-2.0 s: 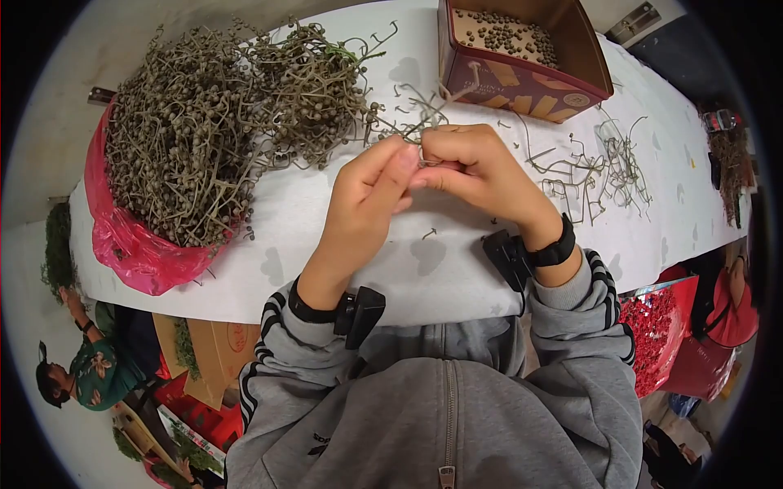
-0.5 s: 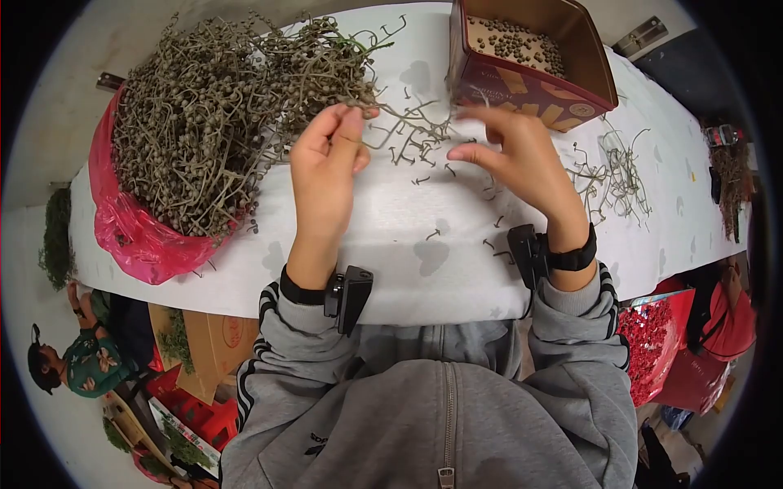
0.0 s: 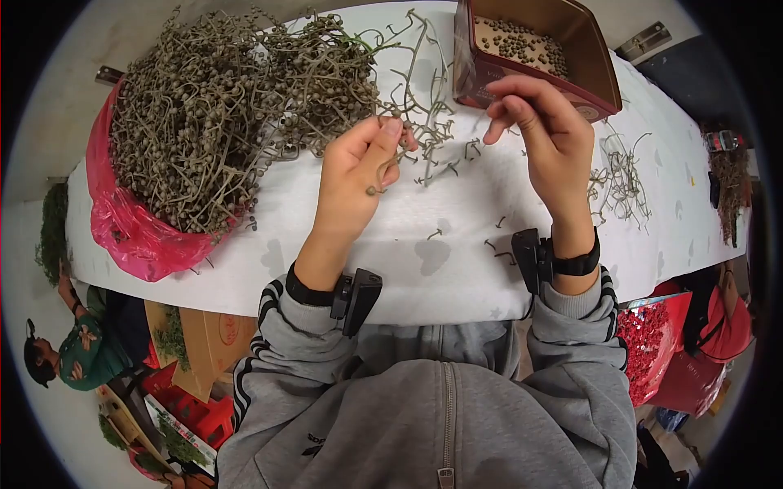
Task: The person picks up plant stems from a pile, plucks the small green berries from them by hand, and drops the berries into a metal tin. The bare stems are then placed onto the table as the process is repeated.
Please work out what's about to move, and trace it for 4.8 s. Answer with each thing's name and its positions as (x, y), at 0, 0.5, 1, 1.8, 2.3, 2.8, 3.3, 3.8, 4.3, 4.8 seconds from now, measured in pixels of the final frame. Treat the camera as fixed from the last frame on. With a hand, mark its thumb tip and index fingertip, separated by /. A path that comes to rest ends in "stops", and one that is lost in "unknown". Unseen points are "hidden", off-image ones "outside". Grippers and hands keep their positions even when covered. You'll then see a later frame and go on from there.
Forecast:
branched berry stem: (409, 108) (418, 112) (417, 121) (412, 122) (416, 117) (424, 113) (414, 127) (419, 143) (420, 163) (411, 151)
left hand: (389, 118)/(412, 133) (421, 142)/(425, 143) (425, 146)/(426, 161) (410, 127)/(417, 151) (417, 134)/(413, 151) (411, 132)/(422, 156) (387, 123)/(413, 140) (404, 129)/(419, 147) (429, 146)/(431, 171) (416, 142)/(422, 172)
right hand: (518, 98)/(497, 87) (433, 153)/(439, 132) (431, 147)/(439, 139) (466, 110)/(458, 136) (422, 161)/(426, 140) (430, 136)/(431, 158) (456, 115)/(448, 134) (423, 157)/(438, 150) (425, 166)/(436, 158) (414, 169)/(413, 172)

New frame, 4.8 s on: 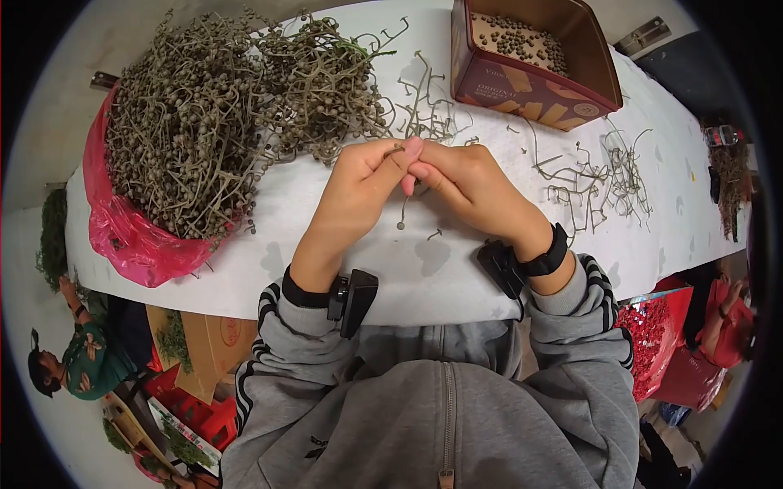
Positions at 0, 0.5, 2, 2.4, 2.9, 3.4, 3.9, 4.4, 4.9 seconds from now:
branched berry stem: (410, 153) (413, 147) (397, 164) hidden hidden hidden hidden hidden hidden
handful of small green berries: hidden hidden (484, 125) (453, 149) (420, 177) (416, 171) (413, 176) (412, 176) hidden
left hand: (415, 144)/(421, 174) (411, 134)/(416, 177) (384, 133)/(384, 98) (405, 141)/(427, 156) (401, 146)/(427, 146) (399, 140)/(430, 136) (397, 141)/(430, 133) (400, 136)/(428, 133) (416, 141)/(433, 150)
right hand: (413, 172)/(412, 174) (419, 154)/(421, 174) (511, 81)/(473, 115) (447, 139)/(422, 126) (422, 188)/(409, 153) (454, 149)/(428, 135) (434, 169)/(425, 148) (431, 159)/(426, 146) (440, 149)/(436, 132)

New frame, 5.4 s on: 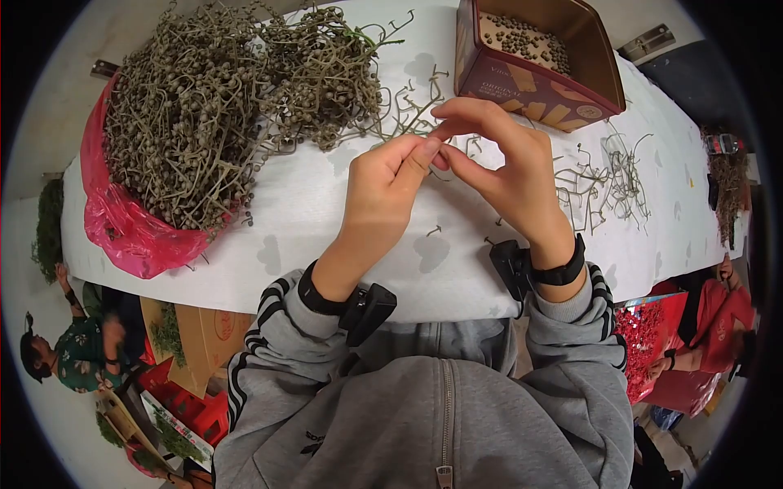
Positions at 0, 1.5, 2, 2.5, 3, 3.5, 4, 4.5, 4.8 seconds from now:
thin forked berry stem: hidden hidden hidden (422, 145) (440, 132) (427, 136) (418, 146) (352, 147) (346, 148)

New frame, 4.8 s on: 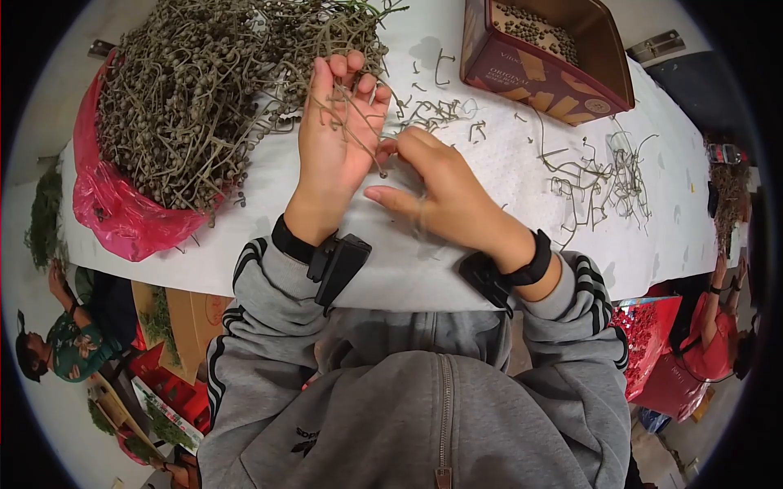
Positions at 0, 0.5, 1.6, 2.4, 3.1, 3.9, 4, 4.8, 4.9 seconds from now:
long bare stem: hidden (435, 110) (550, 68) hidden hidden hidden hidden hidden hidden
bare branching stem: hidden hidden hidden (421, 132) (538, 146) (592, 192) stops
left hand: (316, 60)/(339, 69) (395, 106)/(390, 82) (330, 83)/(329, 139) (380, 125)/(392, 145) (379, 130)/(383, 114) (375, 120)/(373, 103) (377, 118)/(376, 100) (369, 120)/(385, 93) (367, 121)/(389, 93)
right hand: (392, 170)/(395, 162) (455, 128)/(479, 117) (648, 93)/(628, 83) (465, 132)/(445, 60) (588, 155)/(582, 149) (665, 129)/(668, 103) (559, 120)/(568, 75) (593, 126)/(591, 115) (581, 121)/(578, 107)

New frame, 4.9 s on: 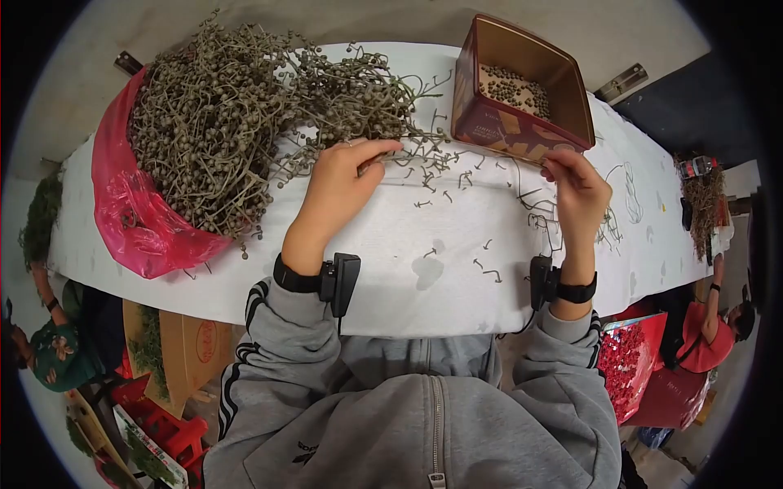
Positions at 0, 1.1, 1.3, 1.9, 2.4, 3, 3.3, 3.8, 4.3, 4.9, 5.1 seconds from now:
tangled clump of berry stems: (352, 99) (342, 130) (373, 128) (381, 120) (381, 120) (381, 120) (388, 125) (403, 126) (396, 117) (404, 136) (381, 161)
left hand: (380, 170)/(398, 147) (272, 137)/(288, 93) (268, 135)/(285, 88) (287, 138)/(292, 92) (364, 139)/(377, 115) (371, 145)/(372, 126) (388, 152)/(396, 136) (401, 184)/(407, 169) (363, 165)/(356, 155) (367, 137)/(361, 113) (337, 107)/(336, 86)
right hand: (549, 163)/(545, 152) (372, 158)/(405, 174) (436, 156)/(463, 184) (486, 222)/(489, 196) (447, 151)/(438, 131) (506, 123)/(506, 106) (434, 142)/(434, 123) (472, 79)/(465, 80) (488, 69)/(483, 59) (454, 194)/(474, 179) (425, 262)/(439, 249)

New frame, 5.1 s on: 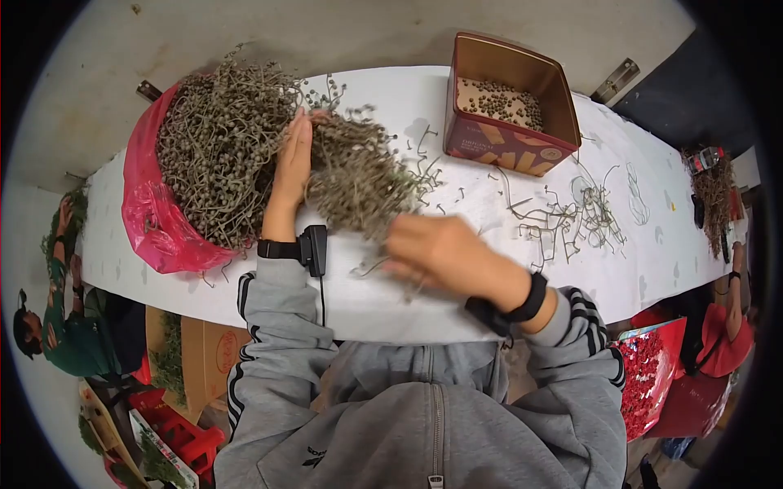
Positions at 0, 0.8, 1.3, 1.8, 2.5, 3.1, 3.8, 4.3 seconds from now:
tangled clump of berry stems: (357, 174) (359, 147) stops
small berry sprig: hidden (427, 169) (438, 169) (423, 186) (427, 192) (415, 179) (398, 198) (407, 199)
left hand: (320, 128)/(321, 110) (416, 178)/(411, 165) (411, 166)/(407, 140) (422, 197)/(420, 188) (430, 196)/(428, 211) (409, 172)/(418, 186) (396, 174)/(409, 183) (417, 187)/(419, 181)
right hand: (397, 264)/(409, 251) (441, 157)/(436, 151) (443, 159)/(439, 153) (435, 180)/(435, 174) (427, 184)/(437, 197) (439, 169)/(436, 171) (452, 162)/(444, 185) (426, 194)/(424, 174)

